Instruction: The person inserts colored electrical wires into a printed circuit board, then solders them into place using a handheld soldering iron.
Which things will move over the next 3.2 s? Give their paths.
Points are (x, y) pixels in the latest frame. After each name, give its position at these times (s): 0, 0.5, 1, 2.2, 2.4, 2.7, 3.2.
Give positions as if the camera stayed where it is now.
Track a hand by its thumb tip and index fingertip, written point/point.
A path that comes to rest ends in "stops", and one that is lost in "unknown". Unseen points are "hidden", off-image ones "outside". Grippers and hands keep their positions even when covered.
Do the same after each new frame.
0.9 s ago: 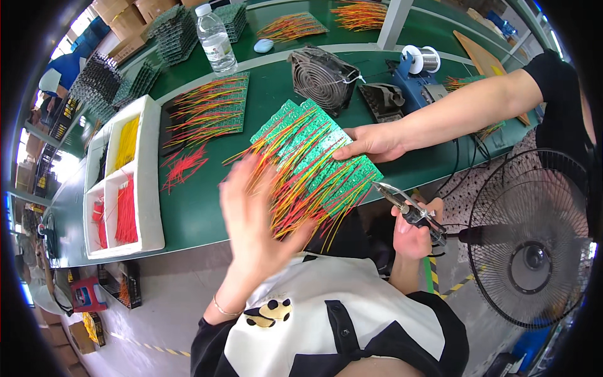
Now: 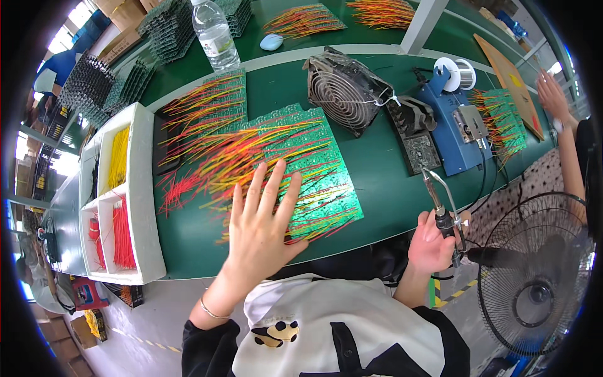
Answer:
soldering iron with solder feed tube: (443, 215) (437, 210) (445, 218) (341, 258) (344, 241) (445, 237) (455, 236)
stack of green wired circuit boards: (292, 174) (289, 163) (281, 158) stops
single green circuit board with wires: hidden hidden (304, 185) (236, 263) (239, 255) stops
left hand: (295, 238)/(298, 177) (298, 232)/(300, 167) (281, 198)/(300, 169) (261, 299)/(254, 286) (250, 288)/(247, 262) (274, 288)/(262, 246) (292, 183)/(303, 150)
right hand: (449, 239)/(452, 228) (438, 233)/(446, 219) (445, 239)/(454, 226) (362, 274)/(358, 249) (370, 258)/(355, 233) (465, 262)/(440, 245) (471, 261)/(449, 247)

